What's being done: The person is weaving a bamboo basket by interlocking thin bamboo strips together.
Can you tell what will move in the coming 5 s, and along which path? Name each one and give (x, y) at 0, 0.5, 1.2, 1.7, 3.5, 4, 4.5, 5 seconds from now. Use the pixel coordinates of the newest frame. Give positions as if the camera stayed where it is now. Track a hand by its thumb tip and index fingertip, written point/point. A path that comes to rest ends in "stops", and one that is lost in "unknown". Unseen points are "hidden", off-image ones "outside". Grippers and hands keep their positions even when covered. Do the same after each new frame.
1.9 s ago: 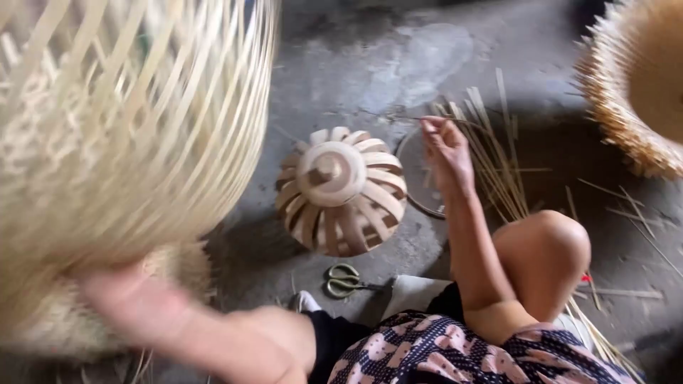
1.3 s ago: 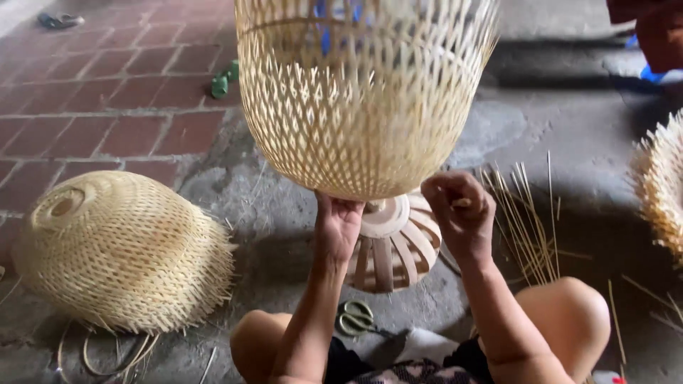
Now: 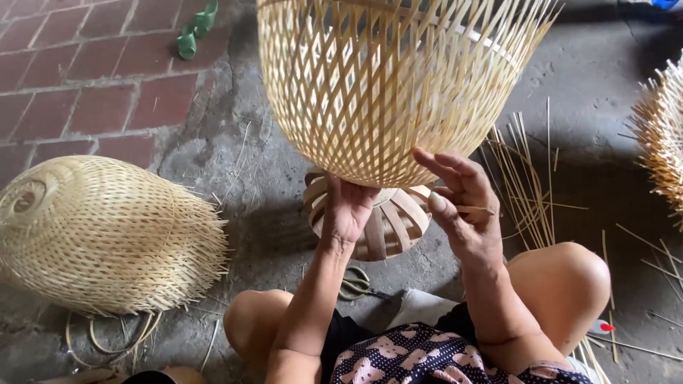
tall woven bamboo basket: (390, 80) (375, 82) (391, 86) (345, 68) (340, 73) (233, 142) (168, 183) (124, 212)
short bamboo pin: (465, 209) (455, 223) (479, 223) (482, 216) hidden hidden hidden hidden
left hand: (331, 172)/(353, 147) (318, 168)/(349, 151) (325, 169)/(345, 142) (309, 173)/(324, 142) (347, 172)/(333, 164) unknown
right hand: (434, 195)/(441, 156) (419, 206)/(425, 165) (427, 206)/(426, 184) (447, 195)/(441, 172) (430, 178)/(431, 158) (413, 163)/(415, 145) (415, 159)/(414, 146) (422, 156)/(419, 141)

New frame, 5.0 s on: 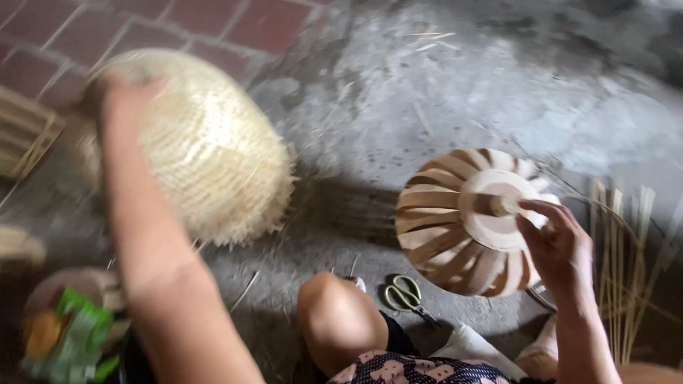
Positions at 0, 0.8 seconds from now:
tall woven bamboo basket: (181, 141) (271, 161)
left hand: (164, 85)/(116, 77) (385, 241)/(397, 208)
right hand: (521, 220)/(525, 203) (580, 280)/(582, 270)

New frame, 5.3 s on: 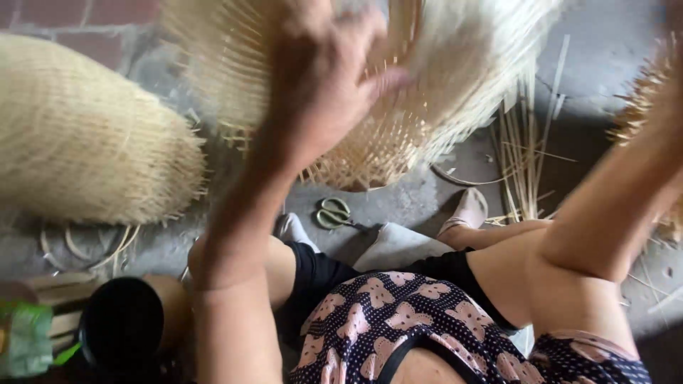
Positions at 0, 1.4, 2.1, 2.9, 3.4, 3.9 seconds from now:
flared woven bamboo basket: (368, 80) (341, 128) (340, 138) stops
left hand: (410, 76)/(372, 44) (351, 111)/(324, 84) (356, 128)/(312, 79) (358, 132)/(318, 81) (356, 132)/(319, 81) (298, 89)/(262, 42)
right hand: (621, 3)/outside (380, 92)/(398, 83) (349, 124)/(362, 81) (351, 125)/(363, 83) (350, 126)/(362, 84) (368, 119)/(371, 89)

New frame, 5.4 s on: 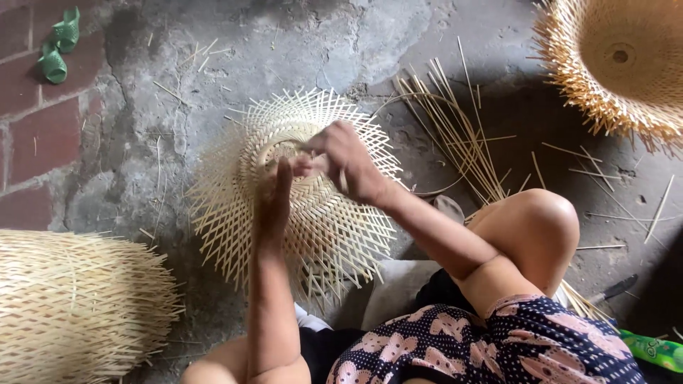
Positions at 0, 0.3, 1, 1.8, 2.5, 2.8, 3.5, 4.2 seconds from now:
short bamboo pin: hidden (235, 148) (248, 151) (255, 151) (260, 152) (263, 154) (258, 170) hidden
left hand: (293, 169)/(303, 164) (253, 165)/(272, 159) (253, 168)/(252, 156) (258, 163)/(254, 154) (261, 167)/(256, 151) (261, 169)/(256, 153) (273, 183)/(281, 158) (267, 173)/(247, 157)
right hand: (317, 166)/(300, 149) (284, 225)/(263, 182) (318, 140)/(309, 120) (302, 102)/(293, 82) (312, 156)/(305, 133) (314, 158)/(308, 132) (345, 187)/(315, 166) (350, 124)/(347, 117)

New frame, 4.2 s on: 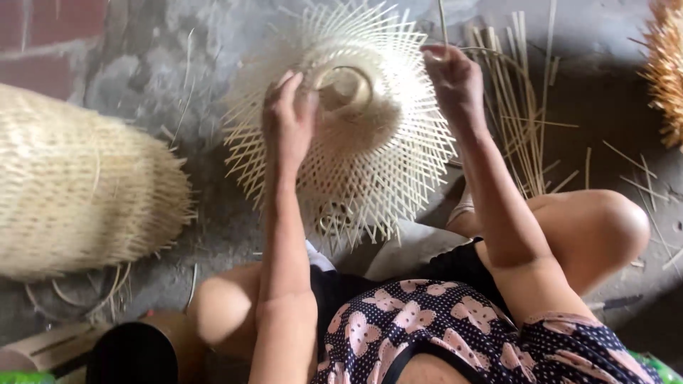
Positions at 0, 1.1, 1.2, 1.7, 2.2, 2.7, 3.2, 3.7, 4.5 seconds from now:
short bamboo pin: hidden hidden (435, 80) (366, 115) (367, 120) (365, 104) (371, 115) (368, 122) (367, 120)
left hand: (317, 99)/(299, 75) (357, 125)/(316, 68) (358, 126)/(316, 70) (360, 125)/(328, 71) (349, 113)/(321, 77) (339, 111)/(326, 78) (349, 109)/(328, 81) (346, 98)/(325, 78) (352, 98)/(334, 77)
right hand: (421, 65)/(419, 57) (424, 77)/(431, 70) (413, 92)/(417, 91) (394, 130)/(388, 126) (361, 127)/(359, 116) (354, 111)/(359, 104) (373, 141)/(374, 132) (373, 145)/(380, 147) (477, 121)/(485, 122)

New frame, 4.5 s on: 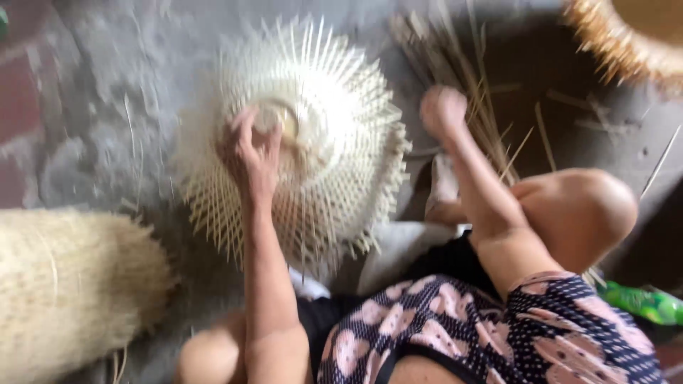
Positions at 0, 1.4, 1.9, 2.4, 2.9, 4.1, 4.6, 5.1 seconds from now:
large thin bamboo hoop: hidden (453, 79) (259, 130) (274, 138) (269, 133) (277, 159) (279, 164) (282, 176)
left hand: (281, 124)/(259, 108) (275, 123)/(252, 109) (170, 165)/(182, 167) (203, 178)/(199, 174) (191, 170)/(192, 160) unknown
right hand: (421, 100)/(430, 99) (431, 49)/(431, 44) (313, 201)/(304, 195) (355, 101)/(354, 94) (342, 97)/(340, 86) (340, 99)/(336, 94) (340, 104)/(335, 98) (333, 101)/(330, 91)

